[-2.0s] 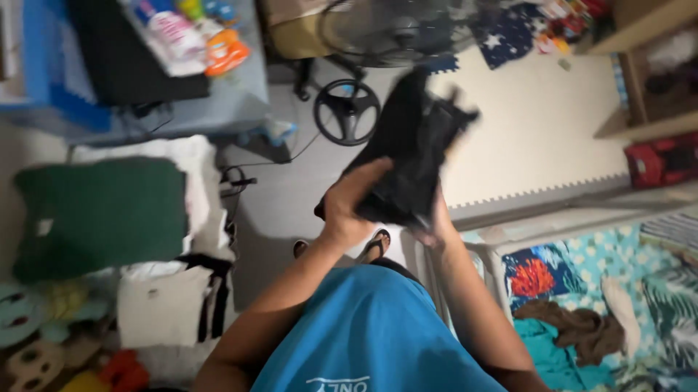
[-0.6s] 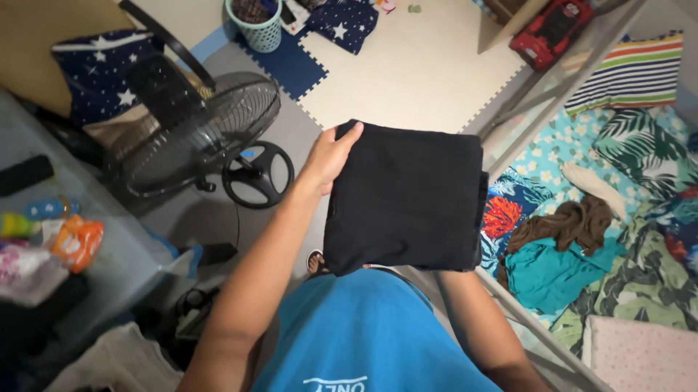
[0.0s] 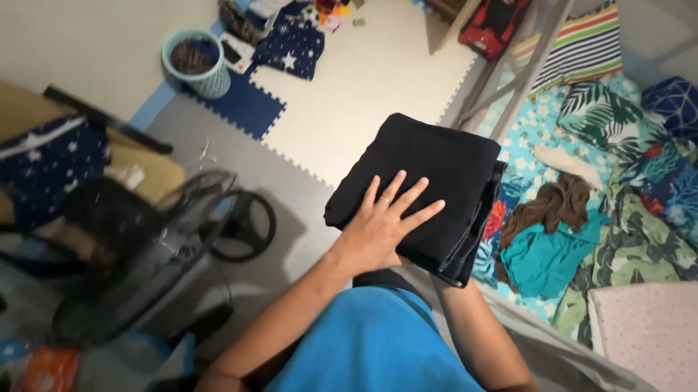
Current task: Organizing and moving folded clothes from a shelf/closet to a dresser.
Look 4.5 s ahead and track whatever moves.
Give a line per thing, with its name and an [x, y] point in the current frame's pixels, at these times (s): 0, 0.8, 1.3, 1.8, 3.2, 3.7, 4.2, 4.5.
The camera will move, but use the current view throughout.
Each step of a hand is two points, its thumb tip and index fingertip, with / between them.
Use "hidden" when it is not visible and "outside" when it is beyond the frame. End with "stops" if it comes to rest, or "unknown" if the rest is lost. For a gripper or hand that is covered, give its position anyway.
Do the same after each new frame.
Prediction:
folded black pants with tan tag: [423, 194] outside outside outside outside outside outside outside
left hand: [414, 260]/[442, 205] outside outside outside outside outside outside outside
right hand: [444, 214]/[439, 193] [451, 15]/[442, 16] outside outside outside outside outside outside

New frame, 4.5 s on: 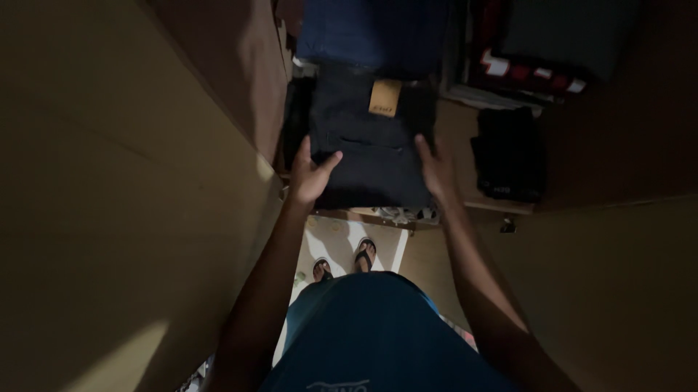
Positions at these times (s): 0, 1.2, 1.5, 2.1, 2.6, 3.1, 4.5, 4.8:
folded blue shorts: [371, 27] [371, 27] [371, 27] outside [429, 97] [454, 176] [489, 163] [489, 163]
left hand: [340, 154]/[322, 130] [332, 56]/[338, 54] [333, 40]/[338, 53] [328, 49]/[349, 35] [344, 76]/[378, 64] [379, 129]/[413, 136] [353, 195]/[359, 197] [365, 194]/[359, 181]
right hand: [419, 139]/[431, 133] [437, 71]/[422, 74] [439, 53]/[432, 56] [427, 32]/[413, 27] [482, 157]/[475, 136] [492, 198]/[494, 173] [413, 176]/[425, 154] [430, 165]/[431, 152]

